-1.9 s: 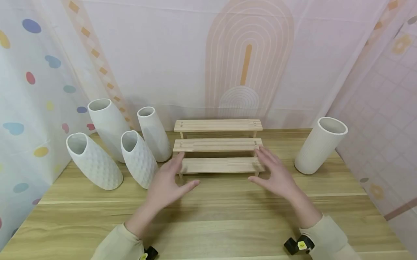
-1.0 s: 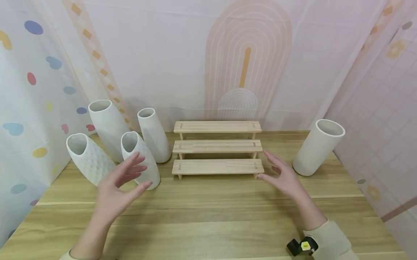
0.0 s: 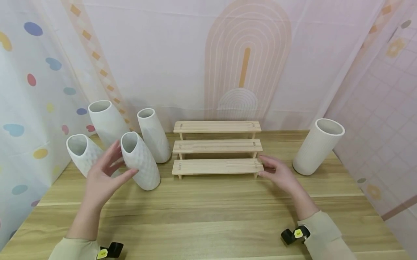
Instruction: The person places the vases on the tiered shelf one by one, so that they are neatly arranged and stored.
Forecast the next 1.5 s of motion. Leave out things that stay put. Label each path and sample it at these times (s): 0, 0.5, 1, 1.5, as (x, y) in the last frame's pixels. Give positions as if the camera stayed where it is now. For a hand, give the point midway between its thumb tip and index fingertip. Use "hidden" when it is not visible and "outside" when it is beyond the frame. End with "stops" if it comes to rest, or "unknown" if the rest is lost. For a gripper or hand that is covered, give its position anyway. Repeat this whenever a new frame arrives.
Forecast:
white textured vase with heart-shaped mouth: (140, 160) (140, 160) (141, 161) (161, 151)
left hand: (120, 156) (128, 150) (128, 150) (150, 139)

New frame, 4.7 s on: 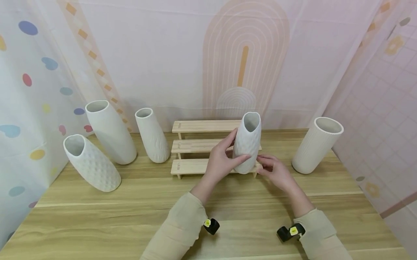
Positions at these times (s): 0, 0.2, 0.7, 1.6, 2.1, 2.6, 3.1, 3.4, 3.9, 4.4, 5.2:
white textured vase with heart-shaped mouth: (92, 163) (92, 163) (92, 163) (92, 163) (92, 163) (92, 163) (92, 163) (93, 163) (92, 163) (100, 161) (143, 148)
left hand: (235, 142) (225, 148) (198, 163) (117, 166) (70, 170) (45, 159) (66, 156) (75, 156) (79, 156) (88, 155) (132, 143)

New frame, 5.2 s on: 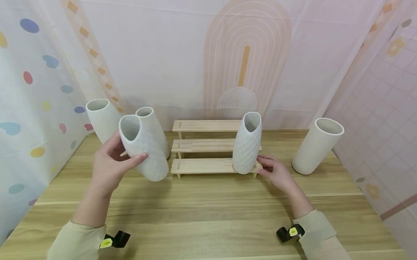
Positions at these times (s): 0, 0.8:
white textured vase with heart-shaped mouth: (143, 147) (184, 144)
left hand: (133, 142) (174, 135)

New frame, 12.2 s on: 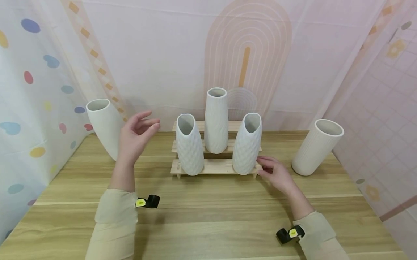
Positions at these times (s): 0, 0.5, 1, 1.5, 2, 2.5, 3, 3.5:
tall smooth white vase: (109, 131) (109, 131) (109, 131) (109, 131) (112, 132) (112, 132) (120, 128) (132, 95)
left hand: (147, 119) (118, 122) (82, 115) (84, 114) (101, 116) (100, 117) (110, 113) (123, 81)

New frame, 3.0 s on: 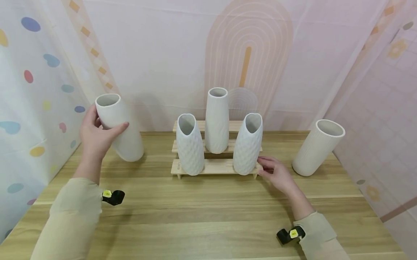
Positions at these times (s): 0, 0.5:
tall smooth white vase: (120, 128) (133, 95)
left hand: (110, 112) (123, 80)

